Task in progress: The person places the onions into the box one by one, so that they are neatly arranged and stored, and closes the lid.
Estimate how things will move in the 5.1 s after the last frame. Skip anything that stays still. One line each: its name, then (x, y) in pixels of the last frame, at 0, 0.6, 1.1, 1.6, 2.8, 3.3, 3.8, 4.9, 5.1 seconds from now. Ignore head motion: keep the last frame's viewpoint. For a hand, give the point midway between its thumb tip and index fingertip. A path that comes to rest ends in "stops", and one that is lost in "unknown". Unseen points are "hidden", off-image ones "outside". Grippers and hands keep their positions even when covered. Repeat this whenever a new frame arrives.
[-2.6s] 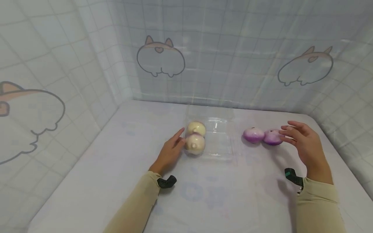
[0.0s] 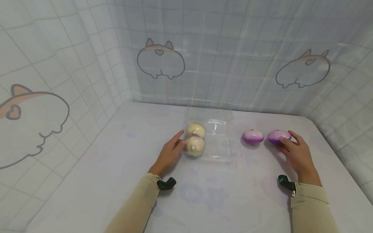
dark purple onion: (279, 137) (279, 133) (279, 132) (280, 132) (266, 130) (256, 129) (251, 130) (239, 128) (237, 126)
right hand: (282, 134) (284, 130) (283, 130) (282, 127) (265, 122) (253, 121) (246, 122) (235, 123) (232, 122)

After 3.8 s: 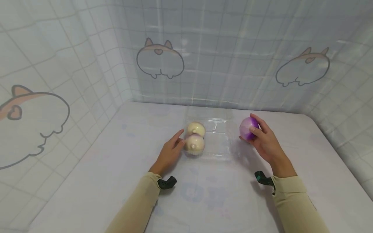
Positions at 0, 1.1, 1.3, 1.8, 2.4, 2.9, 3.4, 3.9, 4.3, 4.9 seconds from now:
dark purple onion: (249, 128) (238, 126) (236, 125) (230, 124) (223, 125) (219, 128) (215, 131) stops
right hand: (245, 121) (234, 121) (231, 121) (225, 121) (216, 123) (213, 127) (212, 130) (211, 134) (210, 134) (211, 130)

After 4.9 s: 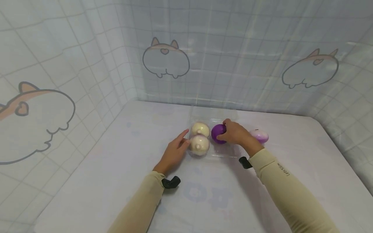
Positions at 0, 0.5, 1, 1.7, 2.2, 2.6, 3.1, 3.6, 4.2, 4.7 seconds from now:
right hand: (216, 131) (216, 131) (218, 128) (234, 122) (254, 122) (269, 123) (269, 129) (261, 133) (260, 133) (260, 130)

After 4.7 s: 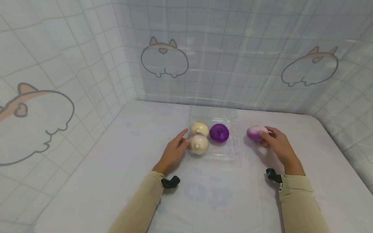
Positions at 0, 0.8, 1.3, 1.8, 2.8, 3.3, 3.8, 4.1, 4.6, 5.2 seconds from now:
light purple onion: (257, 133) (256, 130) (252, 128) (249, 128) (242, 130) (237, 132) (233, 134) (232, 134) (228, 136) (225, 137)
right hand: (259, 129) (256, 124) (250, 120) (246, 120) (234, 124) (226, 130) (223, 132) (224, 131) (220, 134) (217, 137)

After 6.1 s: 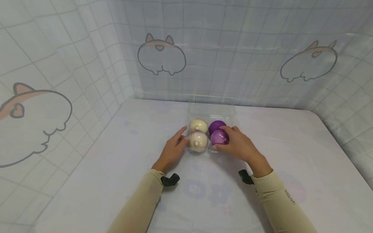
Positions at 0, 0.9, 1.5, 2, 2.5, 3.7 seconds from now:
left hand: (182, 132) (182, 132) (182, 133) (182, 132) (182, 132) (182, 121)
right hand: (212, 138) (213, 139) (214, 140) (218, 135) (228, 126) (238, 117)

